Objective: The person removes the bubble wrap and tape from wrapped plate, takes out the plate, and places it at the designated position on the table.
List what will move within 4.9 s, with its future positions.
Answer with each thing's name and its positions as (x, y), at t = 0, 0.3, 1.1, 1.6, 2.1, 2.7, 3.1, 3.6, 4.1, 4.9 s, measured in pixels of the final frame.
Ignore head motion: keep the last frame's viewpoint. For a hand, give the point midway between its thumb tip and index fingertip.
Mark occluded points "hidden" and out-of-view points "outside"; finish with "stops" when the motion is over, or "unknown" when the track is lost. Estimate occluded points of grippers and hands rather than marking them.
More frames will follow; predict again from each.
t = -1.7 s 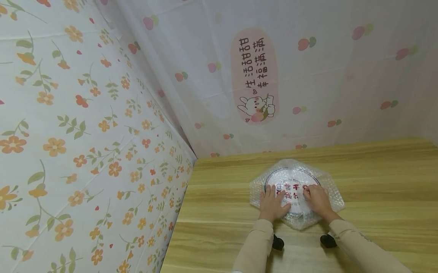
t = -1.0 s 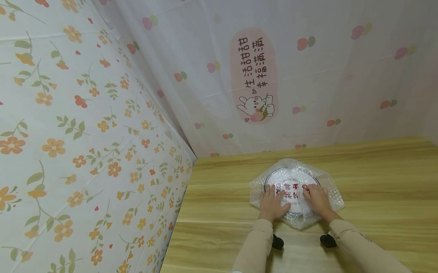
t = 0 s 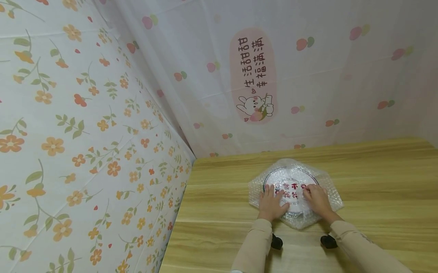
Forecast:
right hand: (308, 191) (307, 189) (299, 189) (301, 190) (302, 188) (302, 188) (302, 188) (303, 188) (305, 189) (307, 190)

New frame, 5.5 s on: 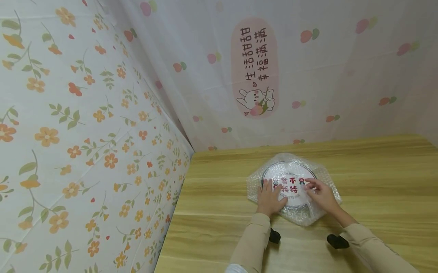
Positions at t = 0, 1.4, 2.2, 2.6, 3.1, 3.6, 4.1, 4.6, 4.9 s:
clear bubble wrap sheet: (294, 189) (293, 190) (295, 190) (295, 189) (296, 190) (297, 190) (299, 191) (301, 193) (302, 195)
right hand: (310, 187) (320, 190) (333, 194) (338, 196) (343, 200) (346, 202) (352, 207) (354, 214) (350, 218)

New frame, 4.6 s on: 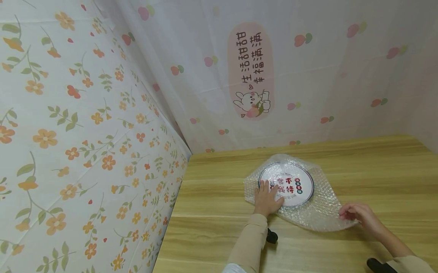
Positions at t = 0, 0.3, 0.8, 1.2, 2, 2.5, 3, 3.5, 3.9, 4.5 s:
right hand: (349, 213) (345, 217) (342, 222) (342, 230) (342, 235) (342, 236) (341, 237) (338, 228) (336, 224) (328, 206)

